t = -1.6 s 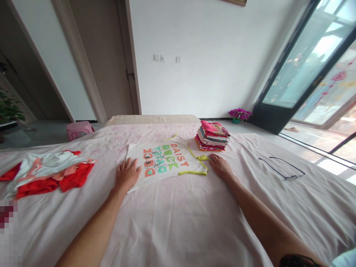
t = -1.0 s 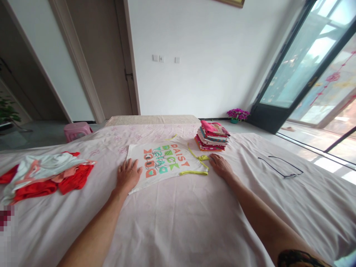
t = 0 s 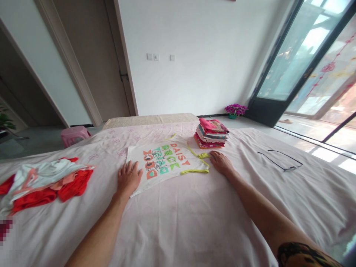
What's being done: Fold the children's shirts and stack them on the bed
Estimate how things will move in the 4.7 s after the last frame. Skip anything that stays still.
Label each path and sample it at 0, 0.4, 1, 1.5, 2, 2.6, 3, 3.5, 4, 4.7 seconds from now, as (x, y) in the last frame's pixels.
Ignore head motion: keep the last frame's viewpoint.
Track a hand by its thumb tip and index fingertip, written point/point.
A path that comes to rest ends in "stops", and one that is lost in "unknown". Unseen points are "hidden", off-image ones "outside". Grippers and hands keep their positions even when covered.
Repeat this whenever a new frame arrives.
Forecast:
left hand: (141, 170)/(137, 163) (141, 170)/(137, 163) (140, 170)/(137, 162) (141, 170)/(137, 162) (140, 170)/(138, 163) (141, 169)/(139, 162) (141, 169)/(138, 162) (141, 169)/(144, 163) (141, 169)/(144, 163) (141, 169)/(145, 161)
right hand: (211, 158)/(209, 153) (211, 158)/(209, 153) (211, 157)/(209, 152) (211, 157)/(209, 152) (212, 158)/(210, 152) (212, 158)/(210, 153) (212, 158)/(210, 153) (206, 152)/(205, 154) (185, 153)/(181, 150) (185, 153)/(182, 151)

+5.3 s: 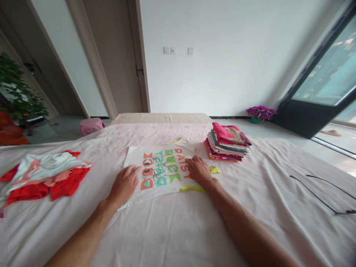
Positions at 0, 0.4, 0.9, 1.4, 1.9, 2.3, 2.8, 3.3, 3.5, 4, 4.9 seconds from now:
white Daisy Duck tank top with yellow trim: (164, 169) (164, 169) (164, 169) (164, 169) (164, 168) (162, 168) (162, 163) (156, 124) (161, 155) (162, 161) (163, 169)
left hand: (135, 176)/(141, 167) (135, 175)/(136, 166) (129, 172)/(127, 163) (129, 155)/(125, 152) (134, 151)/(132, 148) (138, 149)/(139, 149) (124, 137)/(122, 129) (116, 134)/(113, 121) (121, 171)/(128, 163) (115, 184)/(119, 182) (162, 162)/(163, 155)
right hand: (188, 164)/(186, 161) (197, 162)/(195, 163) (199, 160)/(195, 158) (199, 160)/(196, 158) (197, 149)/(194, 145) (188, 147)/(190, 145) (196, 128)/(195, 128) (205, 123)/(203, 115) (202, 160)/(196, 153) (208, 173)/(205, 173) (177, 174)/(175, 162)

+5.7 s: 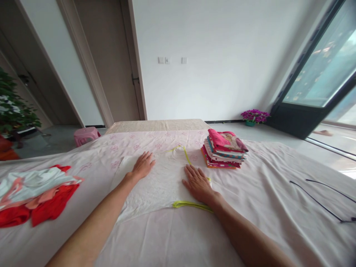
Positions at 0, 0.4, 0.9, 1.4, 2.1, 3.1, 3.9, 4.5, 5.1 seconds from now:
white Daisy Duck tank top with yellow trim: (159, 180) (159, 180) (159, 180) (159, 180) (159, 180) (156, 182) (152, 180) stops
left hand: (154, 162)/(152, 155) (145, 160)/(142, 154) (154, 183)/(151, 172) (135, 194)/(135, 180) (135, 195)/(135, 182) (135, 194)/(135, 182) (183, 216)/(188, 206) (187, 200)/(198, 201) (191, 208)/(198, 203)
right hand: (185, 181)/(184, 169) (185, 181)/(185, 169) (185, 181)/(185, 169) (199, 181)/(198, 171) (212, 184)/(207, 174) (199, 192)/(195, 186) (193, 179)/(187, 170) (196, 172)/(198, 174) (197, 173)/(197, 170)

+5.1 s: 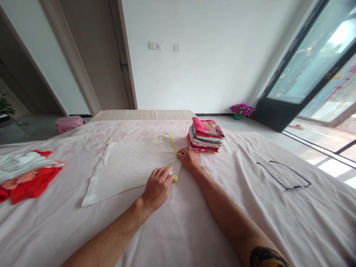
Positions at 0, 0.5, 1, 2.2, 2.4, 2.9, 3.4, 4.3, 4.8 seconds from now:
white Daisy Duck tank top with yellow trim: (137, 165) (138, 164) (137, 164) (138, 161) (139, 160) (139, 159) (139, 160) (140, 160) (143, 160)
left hand: (169, 182)/(176, 178) (171, 188)/(175, 178) (108, 199)/(123, 191) (98, 164)/(96, 171) (100, 161)/(100, 165) (100, 165)/(99, 167) (116, 166)/(124, 161) (109, 167)/(107, 161) (112, 157)/(115, 153)
right hand: (178, 155)/(179, 153) (176, 160)/(175, 158) (183, 178)/(173, 179) (172, 154)/(171, 156) (171, 153)/(172, 154) (171, 153)/(174, 155) (165, 159)/(161, 153) (170, 153)/(170, 149) (168, 135)/(170, 135)

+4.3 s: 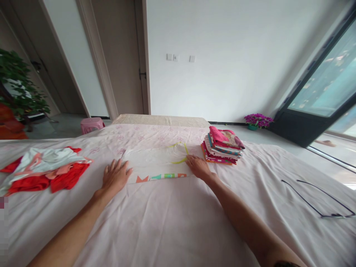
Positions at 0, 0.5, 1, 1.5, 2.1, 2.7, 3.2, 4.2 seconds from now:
left hand: (130, 169)/(128, 162) (133, 159)/(135, 156) (132, 160)/(135, 156) (130, 154)/(132, 152) (127, 153)/(129, 151) (121, 166)/(125, 164) (138, 165)/(144, 162) (137, 172)/(135, 162)
right hand: (187, 161)/(186, 157) (184, 142)/(185, 142) (183, 142)/(181, 141) (180, 147)/(179, 143) (183, 148)/(179, 147) (188, 156)/(184, 156) (182, 160)/(178, 161) (179, 169)/(179, 158)

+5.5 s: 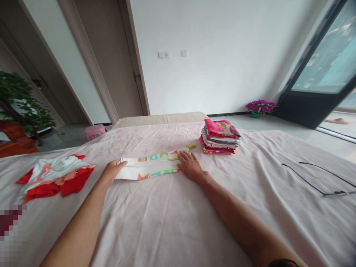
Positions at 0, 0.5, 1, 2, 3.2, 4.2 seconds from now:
white Daisy Duck tank top with yellow trim: (156, 165) (167, 163) (172, 162) hidden (154, 166) (166, 165)
left hand: (128, 161)/(127, 164) (158, 154)/(155, 154) (160, 152)/(160, 153) unknown
right hand: (179, 165)/(178, 155) (179, 165)/(178, 156) (180, 165)/(178, 156) (195, 150)/(194, 147) (150, 179)/(149, 168) (173, 162)/(170, 153)

